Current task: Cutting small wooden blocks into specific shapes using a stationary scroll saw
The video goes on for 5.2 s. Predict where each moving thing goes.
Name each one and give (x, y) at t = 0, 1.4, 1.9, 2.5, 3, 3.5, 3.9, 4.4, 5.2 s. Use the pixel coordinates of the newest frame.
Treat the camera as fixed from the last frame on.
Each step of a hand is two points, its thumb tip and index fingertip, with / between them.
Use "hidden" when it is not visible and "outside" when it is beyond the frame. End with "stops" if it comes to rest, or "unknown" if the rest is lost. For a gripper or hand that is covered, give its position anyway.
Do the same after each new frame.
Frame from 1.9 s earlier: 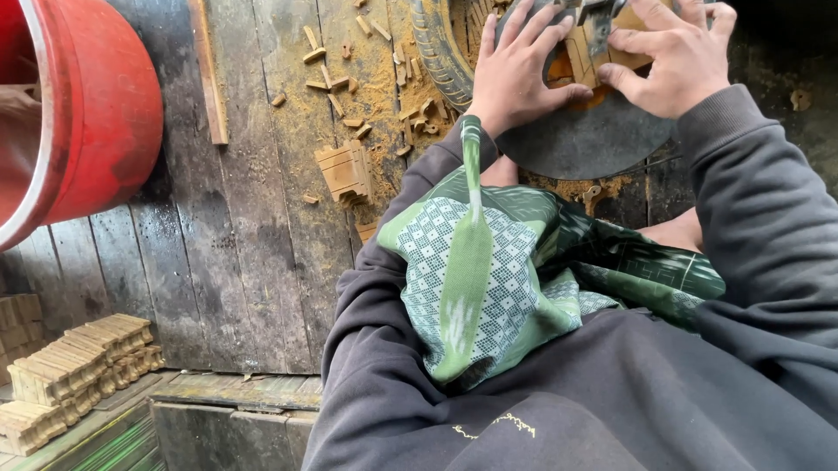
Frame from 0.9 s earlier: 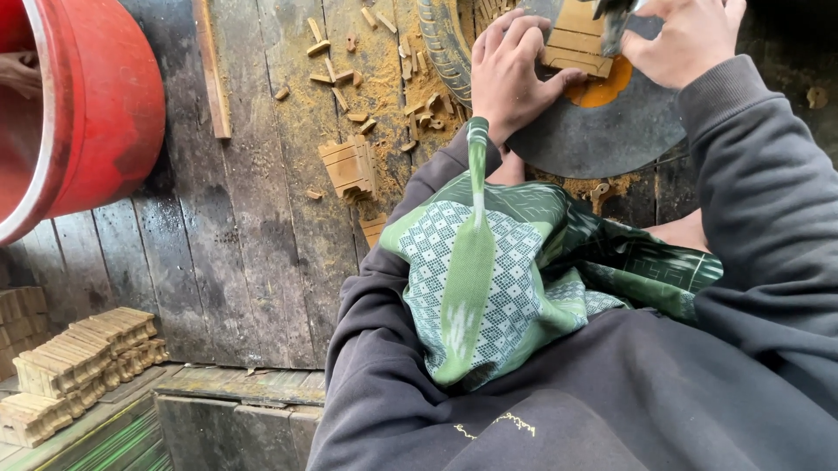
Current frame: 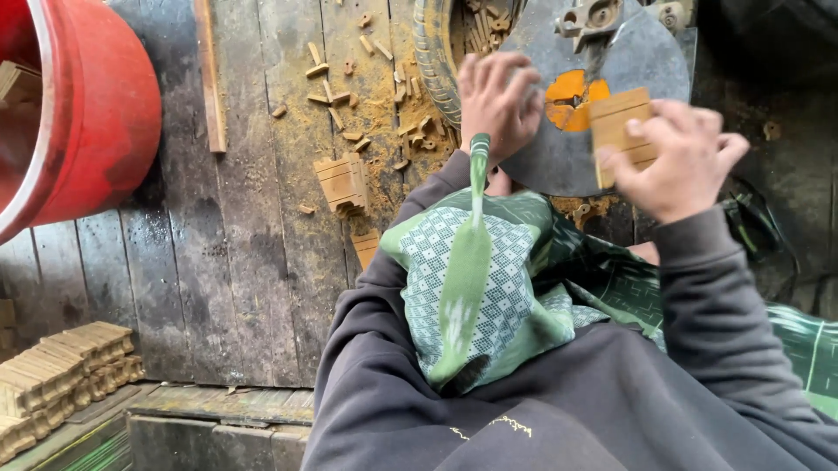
grooved wooden block: (623, 136) (583, 132) (582, 131) (593, 123) (607, 107) (606, 101) (606, 97) (603, 93) (603, 83)
left hand: (535, 93)/(536, 82) (570, 139)/(563, 106) (570, 136)/(562, 104) (551, 128)/(563, 107) (570, 139)/(575, 92) (573, 132)/(573, 89) (573, 130)/(575, 81) (571, 125)/(573, 76) (573, 119)/(575, 67)
right hand: (603, 149)/(633, 137) (563, 161)/(588, 128) (564, 155)/(587, 125) (575, 153)/(591, 120) (598, 138)/(600, 106) (587, 129)/(602, 97) (587, 125)/(601, 91) (587, 121)/(599, 89) (589, 111)/(599, 81)

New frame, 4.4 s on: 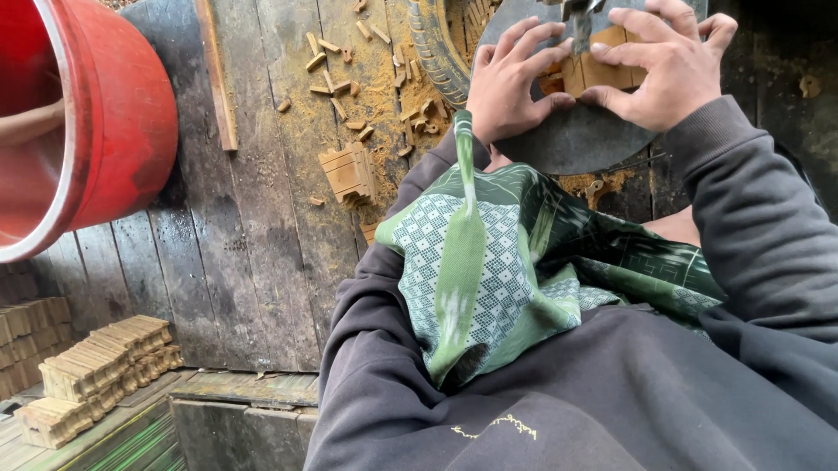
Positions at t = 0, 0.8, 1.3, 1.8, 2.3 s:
grooved wooden block: (604, 63) (602, 52) (603, 44) (595, 38) (577, 31)
left hand: (571, 100)/(570, 47) (573, 94)/(572, 38) (574, 88)/(569, 33) (565, 79)/(552, 55) (563, 77)/(544, 48)
right hand: (587, 95)/(599, 59) (588, 84)/(598, 51) (592, 77)/(597, 48) (589, 62)/(596, 35) (587, 51)/(599, 32)

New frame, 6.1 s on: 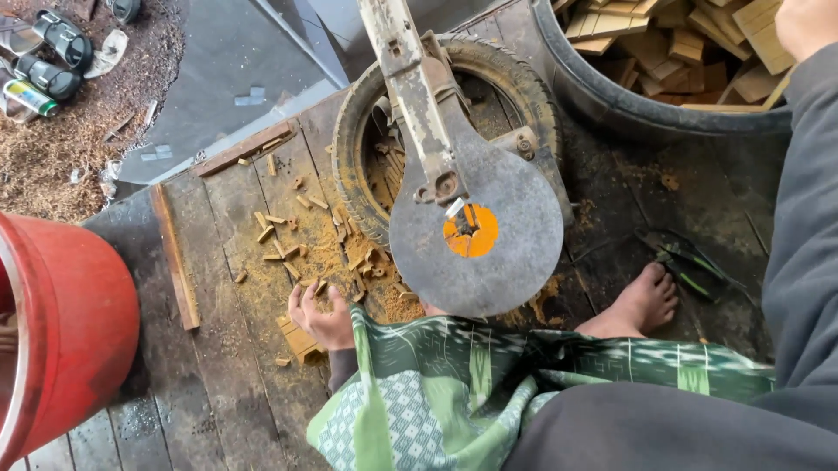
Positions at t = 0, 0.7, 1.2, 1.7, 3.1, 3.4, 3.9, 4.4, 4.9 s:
grooved wooden block: hidden (753, 47) (513, 276) (495, 264) (483, 257) (480, 256) (478, 254) (485, 249) (496, 241)
left hand: (330, 288)/(315, 283) (337, 259)/(327, 246) (460, 264)/(450, 242) (478, 279)/(464, 241) (471, 274)/(462, 237) (470, 271)/(461, 235) (470, 270)/(459, 234) (460, 264)/(460, 236) (481, 266)/(463, 228)

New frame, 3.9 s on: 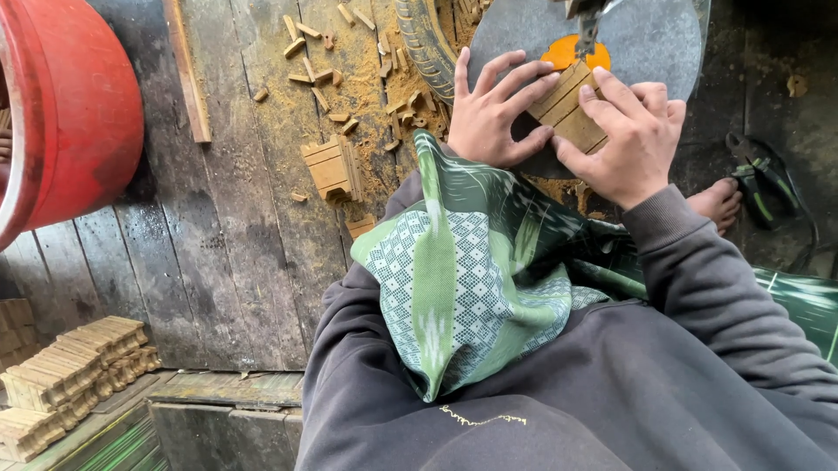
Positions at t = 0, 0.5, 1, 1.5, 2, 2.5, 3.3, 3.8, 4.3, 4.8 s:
grooved wooden block: (572, 107) (581, 104) (598, 98) (609, 85) (609, 81) (608, 75) (608, 63) (608, 59) (607, 54) (606, 48)
left hand: (553, 127)/(557, 76) (543, 117)/(557, 78) (564, 128)/(562, 71) (577, 127)/(570, 51) (579, 123)/(570, 46) (577, 118)/(569, 42) (578, 112)/(566, 36) (578, 106)/(567, 29) (577, 100)/(564, 26) (575, 93)/(563, 23)
right hand: (552, 135)/(583, 96) (567, 136)/(586, 95) (593, 129)/(592, 83) (588, 119)/(597, 69) (588, 115)/(596, 65) (587, 111)/(599, 62) (589, 104)/(599, 53) (592, 98)/(597, 49) (592, 95)/(599, 45) (592, 91)/(599, 37)

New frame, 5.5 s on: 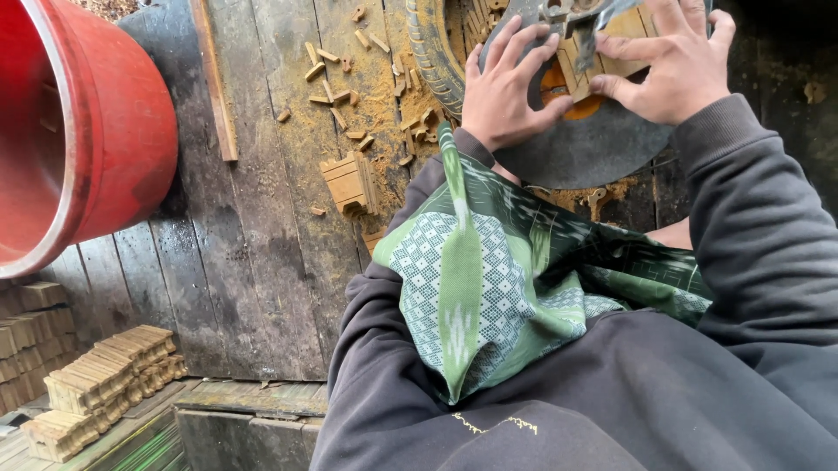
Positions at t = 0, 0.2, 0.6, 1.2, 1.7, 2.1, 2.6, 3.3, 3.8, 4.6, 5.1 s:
grooved wooden block: (604, 51) (596, 49) (573, 49) (560, 27) (643, 108) (599, 133) (585, 126) (580, 123) (580, 119) (589, 113) (609, 93)
left hand: (572, 102)/(557, 39) (560, 88)/(539, 62) (560, 88)/(523, 79) (553, 72)/(539, 38) (535, 69)/(536, 53) (560, 134)/(561, 94) (552, 132)/(567, 98) (548, 129)/(563, 96) (548, 125)/(560, 94) (548, 124)/(562, 93) (571, 130)/(570, 74)
right hand: (592, 85)/(599, 47) (591, 76)/(603, 41) (592, 65)/(610, 31) (608, 32)/(618, 14) (675, 114)/(655, 102) (573, 164)/(603, 114) (563, 156)/(590, 117) (558, 151)/(586, 116) (557, 148)/(583, 111) (573, 140)/(589, 106) (596, 126)/(594, 91)

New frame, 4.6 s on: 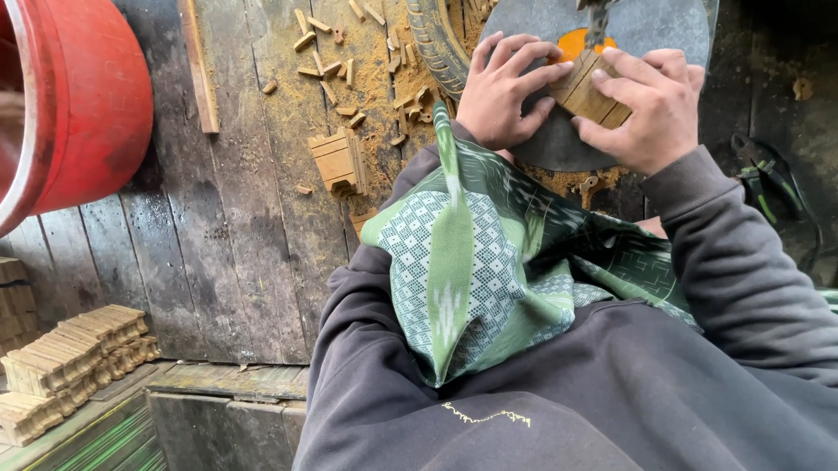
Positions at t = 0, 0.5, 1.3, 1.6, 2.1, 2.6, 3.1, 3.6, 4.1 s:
grooved wooden block: (596, 90) (617, 71) (615, 59) (614, 56) (613, 49) (611, 45) (610, 37) (589, 29) (581, 23)
left hand: (552, 101)/(569, 68) (574, 109)/(577, 49) (580, 100)/(576, 42) (579, 96)/(577, 36) (580, 92)/(573, 34) (577, 87)/(572, 30) (575, 87)/(570, 29) (567, 71)/(538, 61) (564, 62)/(567, 30)
right hand: (577, 119)/(596, 83) (601, 105)/(602, 69) (589, 95)/(603, 58) (590, 91)/(604, 54) (594, 88)/(604, 51) (593, 84)/(606, 48) (598, 70)/(606, 45) (597, 47)/(605, 24) (598, 39)/(608, 18)

